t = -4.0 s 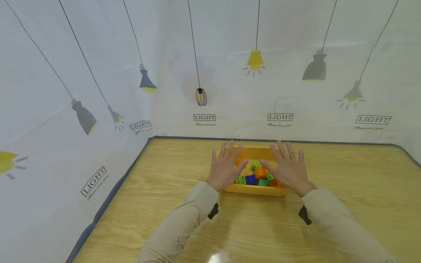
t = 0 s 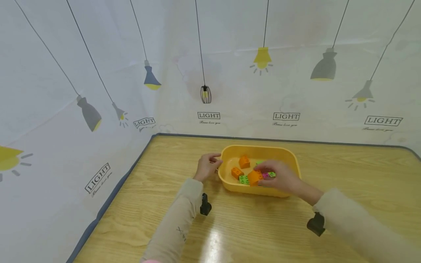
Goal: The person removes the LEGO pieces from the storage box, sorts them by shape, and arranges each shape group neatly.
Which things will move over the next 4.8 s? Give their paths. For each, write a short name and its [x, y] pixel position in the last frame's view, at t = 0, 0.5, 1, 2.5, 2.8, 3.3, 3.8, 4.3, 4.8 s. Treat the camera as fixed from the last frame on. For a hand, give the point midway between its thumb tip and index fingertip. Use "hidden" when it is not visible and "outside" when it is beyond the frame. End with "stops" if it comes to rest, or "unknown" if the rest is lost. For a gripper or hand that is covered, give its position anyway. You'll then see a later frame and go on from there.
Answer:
orange curved LEGO brick: [255, 178] [235, 197] [224, 205] [220, 202] stops
right hand: [254, 175] [235, 192] [223, 199] [222, 198] [221, 197] [223, 196] [230, 198] [244, 186] [249, 163]

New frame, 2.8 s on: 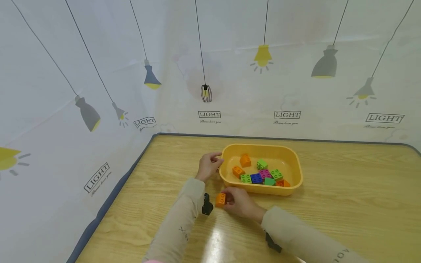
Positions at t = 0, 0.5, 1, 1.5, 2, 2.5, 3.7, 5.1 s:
right hand: [223, 197] [224, 196] [231, 197] [246, 185] [250, 162] [249, 152] [245, 159] [245, 164]

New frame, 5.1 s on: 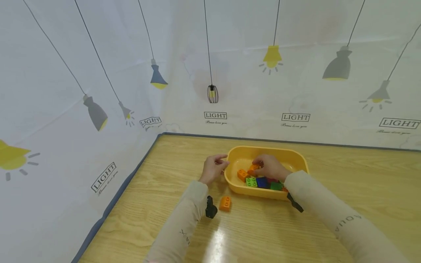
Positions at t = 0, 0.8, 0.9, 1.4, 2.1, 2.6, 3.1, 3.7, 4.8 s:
orange curved LEGO brick: [253, 169] [257, 171] [257, 174] [252, 188] [244, 210] stops
right hand: [251, 166] [256, 168] [255, 170] [251, 184] [243, 204] [244, 206] [244, 203] [245, 204] [254, 186]

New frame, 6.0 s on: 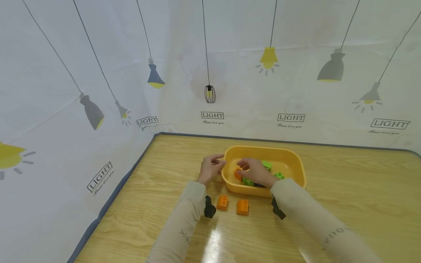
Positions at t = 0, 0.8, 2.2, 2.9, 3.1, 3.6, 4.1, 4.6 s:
orange curved LEGO brick: [239, 174] [240, 175] [241, 173] [242, 171] [243, 170] [252, 174] [262, 183] [264, 205]
right hand: [236, 167] [237, 170] [238, 169] [239, 168] [240, 168] [250, 171] [261, 181] [262, 201]

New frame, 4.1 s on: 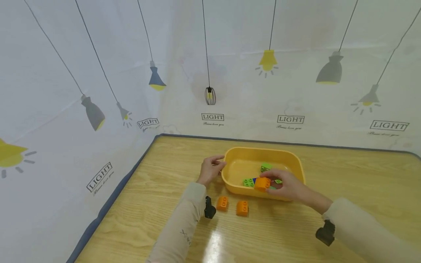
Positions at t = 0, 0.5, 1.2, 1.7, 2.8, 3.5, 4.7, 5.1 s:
orange curved LEGO brick: [262, 183] [264, 206] [264, 212] stops
right hand: [261, 181] [262, 201] [261, 206] [261, 206] [262, 205] [279, 187] [274, 182] [274, 183]

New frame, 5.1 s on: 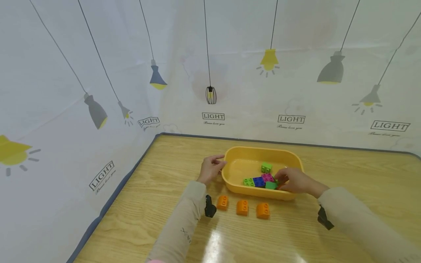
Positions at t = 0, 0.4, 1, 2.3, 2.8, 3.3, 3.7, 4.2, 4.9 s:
orange curved LEGO brick: hidden [279, 187] [278, 187] [269, 184] [272, 183] [279, 180] [284, 179] [288, 192] [289, 213]
right hand: [274, 182] [271, 182] [273, 184] [267, 181] [270, 181] [273, 177] [276, 176] [280, 189] [282, 207]

